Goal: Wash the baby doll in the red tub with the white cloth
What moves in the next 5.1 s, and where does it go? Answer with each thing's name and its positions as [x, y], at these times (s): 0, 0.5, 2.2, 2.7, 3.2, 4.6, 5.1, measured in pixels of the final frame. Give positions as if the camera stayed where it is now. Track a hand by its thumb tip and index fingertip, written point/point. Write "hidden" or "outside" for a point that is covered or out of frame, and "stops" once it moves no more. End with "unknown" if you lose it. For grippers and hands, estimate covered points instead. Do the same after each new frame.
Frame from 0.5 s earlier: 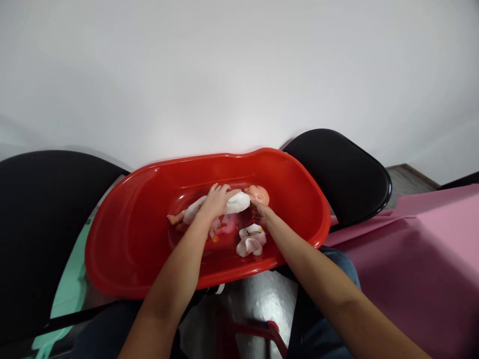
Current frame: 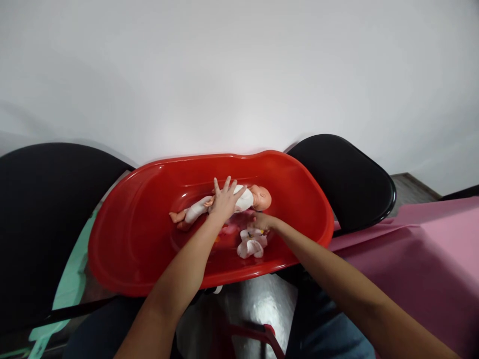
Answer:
white cloth: [252, 242] [263, 218] [260, 211] [250, 217] hidden [263, 206] [256, 196]
left hand: [239, 203]/[246, 186] [235, 203]/[242, 183] [236, 204]/[239, 183] stops
right hand: [247, 224]/[250, 220] [263, 212]/[268, 207] [255, 220]/[254, 215] [249, 225]/[245, 221] unknown

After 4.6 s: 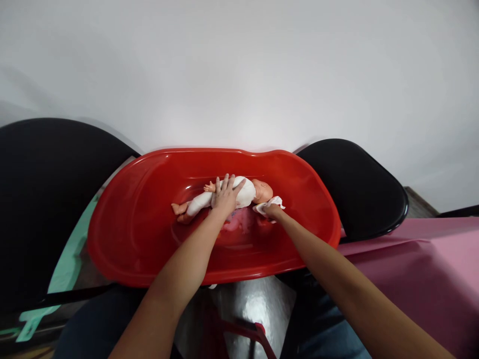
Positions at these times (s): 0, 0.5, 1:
white cloth: [268, 206] [261, 195] [261, 191]
right hand: [256, 209]/[261, 214] [259, 196]/[259, 195] [257, 194]/[258, 187]

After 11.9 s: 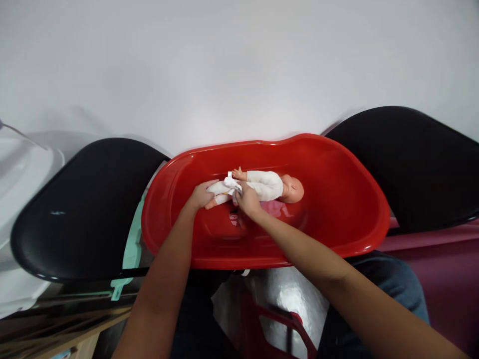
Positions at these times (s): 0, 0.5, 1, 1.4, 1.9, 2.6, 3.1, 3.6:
white cloth: [233, 187] [224, 191] [228, 191] [225, 195] [232, 193] [217, 197] [211, 195] [222, 184]
left hand: [213, 195]/[221, 180] [224, 199]/[227, 190] [225, 193]/[226, 186] [219, 195]/[222, 187] [230, 198]/[229, 193] [218, 203]/[215, 199] [212, 204]/[209, 195] [225, 191]/[223, 181]
right hand: [237, 191]/[234, 183] [226, 196]/[222, 184] [234, 197]/[229, 186] [248, 198]/[248, 182] [249, 197]/[250, 181] [249, 197]/[249, 183] stops

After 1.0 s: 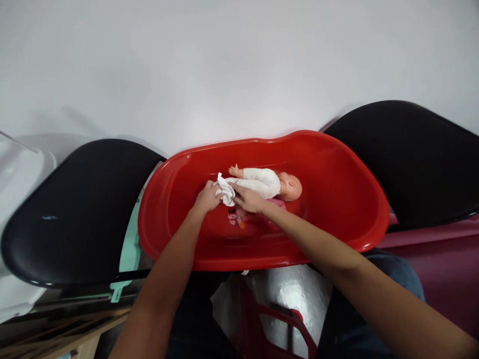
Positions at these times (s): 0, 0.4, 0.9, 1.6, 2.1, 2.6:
white cloth: [225, 190] [223, 195] [230, 193] [215, 197] [209, 194] [220, 183]
left hand: [222, 193]/[224, 185] [217, 194]/[219, 187] [228, 198]/[227, 192] [216, 203]/[213, 198] [210, 204]/[207, 194] [223, 190]/[220, 180]
right hand: [232, 197]/[226, 185] [246, 197]/[245, 181] [247, 196]/[248, 180] [247, 196]/[247, 182] stops

